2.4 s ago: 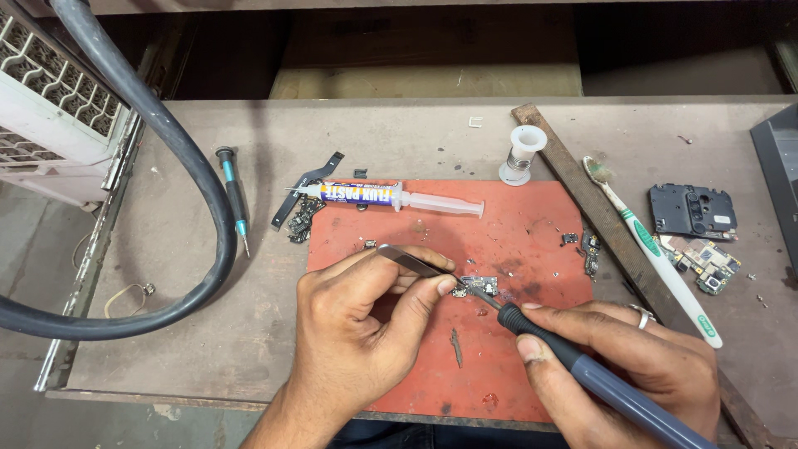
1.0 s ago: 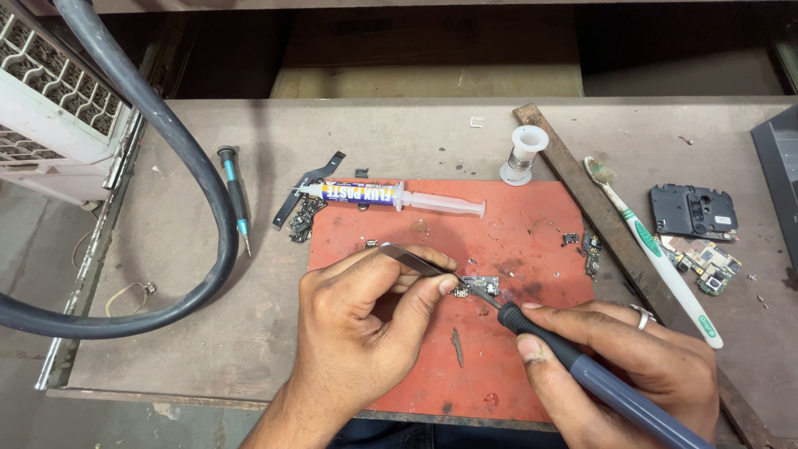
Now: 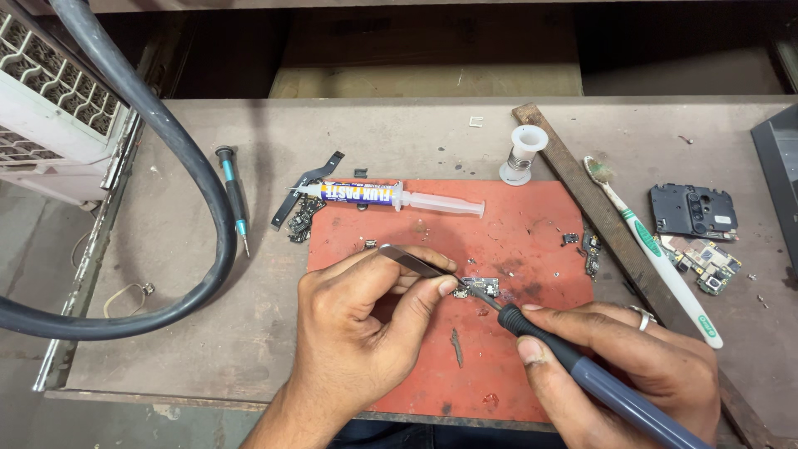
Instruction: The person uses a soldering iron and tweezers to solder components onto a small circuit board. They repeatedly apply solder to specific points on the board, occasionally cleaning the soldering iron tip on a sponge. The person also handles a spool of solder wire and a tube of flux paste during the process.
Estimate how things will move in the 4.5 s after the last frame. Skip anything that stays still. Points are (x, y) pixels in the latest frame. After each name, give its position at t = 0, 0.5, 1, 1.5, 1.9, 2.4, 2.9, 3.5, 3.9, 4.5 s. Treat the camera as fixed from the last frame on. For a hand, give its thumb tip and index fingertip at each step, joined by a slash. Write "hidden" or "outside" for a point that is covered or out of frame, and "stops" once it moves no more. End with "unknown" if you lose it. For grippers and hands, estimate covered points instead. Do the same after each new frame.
blue and black soldering iron: (582, 370) (585, 369) (587, 369) (589, 371) (590, 371) (598, 375) (597, 375) (598, 376) (598, 378) (567, 387)
right hand: (533, 349)/(536, 308) (534, 345)/(536, 307) (534, 344)/(537, 306) (535, 345)/(538, 309) (533, 342)/(538, 308) (531, 341)/(538, 304) (534, 339)/(540, 302) (534, 341)/(540, 302) (535, 342)/(542, 302) (528, 380)/(526, 324)

